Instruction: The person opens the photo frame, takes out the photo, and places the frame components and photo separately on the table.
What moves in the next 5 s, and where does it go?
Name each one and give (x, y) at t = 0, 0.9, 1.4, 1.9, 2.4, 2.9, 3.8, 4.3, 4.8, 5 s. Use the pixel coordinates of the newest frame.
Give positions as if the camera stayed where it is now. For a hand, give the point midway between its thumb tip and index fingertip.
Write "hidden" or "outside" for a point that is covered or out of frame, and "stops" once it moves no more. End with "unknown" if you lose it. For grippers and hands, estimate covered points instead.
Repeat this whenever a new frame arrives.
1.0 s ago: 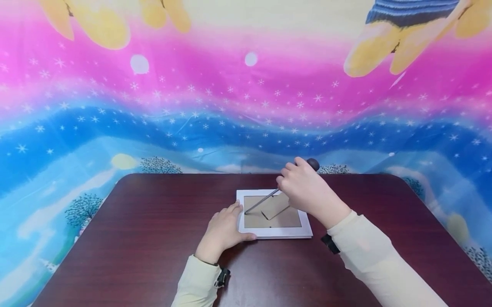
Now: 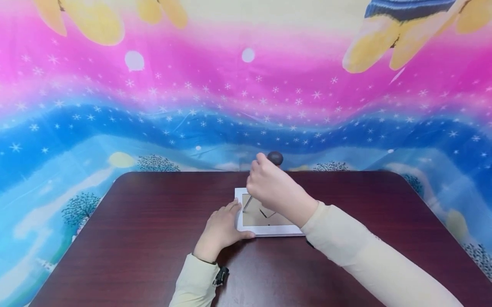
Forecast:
orange and black screwdriver: (259, 185) (289, 191) (288, 193) (270, 188) (247, 178) (248, 176) (289, 193) (296, 200) (300, 200) (305, 196)
right hand: (264, 181) (299, 190) (299, 192) (287, 189) (247, 189) (248, 188) (299, 194) (305, 201) (308, 201) (312, 197)

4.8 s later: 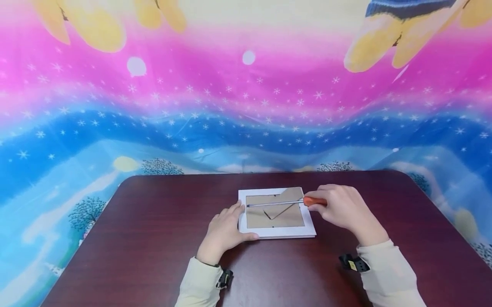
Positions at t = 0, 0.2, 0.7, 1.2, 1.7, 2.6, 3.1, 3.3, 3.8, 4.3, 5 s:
orange and black screwdriver: (303, 201) (308, 197) (321, 193) (327, 190) (327, 190) (324, 192) (325, 192) (324, 192) stops
left hand: (253, 221) (254, 221) (253, 220) (254, 222) (256, 224) (251, 221) (252, 224) (253, 226) (257, 231) (263, 239) (262, 225)
right hand: (311, 202) (315, 199) (328, 193) (334, 192) (334, 192) (331, 194) (331, 194) (331, 194) (329, 194) stops

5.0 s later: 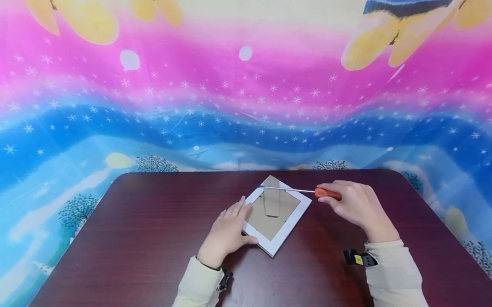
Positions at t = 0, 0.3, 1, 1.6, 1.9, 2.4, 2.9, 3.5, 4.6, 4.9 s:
white photo frame: (271, 214) (271, 214) (271, 212) (267, 212) (264, 206) stops
orange and black screwdriver: (316, 192) (316, 192) (315, 192) (314, 193) (314, 193) (314, 193) (315, 193) (311, 195) (299, 201) (298, 201)
left hand: (257, 223) (252, 224) (253, 224) (256, 230) (258, 229) (253, 218) (250, 211) (250, 216) stops
right hand: (322, 194) (323, 194) (321, 195) (320, 195) (320, 195) (320, 195) (321, 195) (317, 197) (305, 203) (304, 202)

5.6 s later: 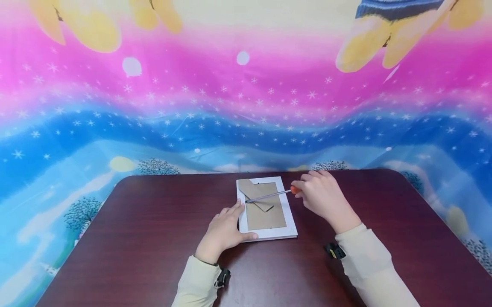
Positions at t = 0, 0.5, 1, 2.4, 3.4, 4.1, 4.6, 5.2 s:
orange and black screwdriver: (292, 190) (281, 183) (266, 179) (262, 177) (295, 191) (303, 195) (319, 189) (341, 185)
right hand: (299, 188) (291, 180) (277, 177) (272, 174) (301, 191) (308, 194) (325, 190) (348, 187)

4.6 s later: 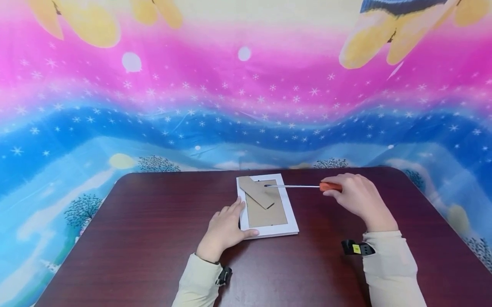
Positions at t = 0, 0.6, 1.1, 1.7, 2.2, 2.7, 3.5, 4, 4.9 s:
orange and black screwdriver: (321, 187) (343, 183) (354, 183) (366, 189) (370, 194) (367, 197) (365, 199) stops
right hand: (326, 189) (349, 185) (360, 185) (372, 191) (377, 196) (374, 200) (373, 203) (368, 200) (313, 196)

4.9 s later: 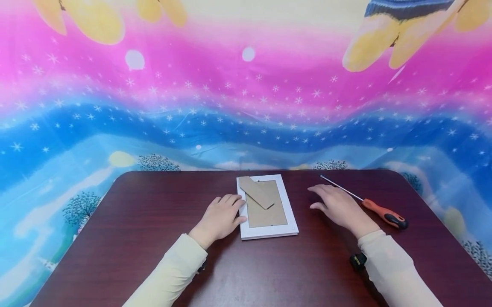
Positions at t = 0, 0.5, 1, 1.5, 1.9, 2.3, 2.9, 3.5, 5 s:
white photo frame: (266, 206) (266, 206) (266, 205) (266, 205) (266, 205) (265, 206) (265, 208) (268, 206) (269, 193)
left hand: (248, 210) (250, 228) (250, 231) (252, 228) (253, 229) (253, 230) (249, 231) (252, 220) (251, 189)
right hand: (313, 197) (294, 218) (292, 227) (292, 224) (290, 224) (291, 226) (294, 231) (299, 217) (304, 179)

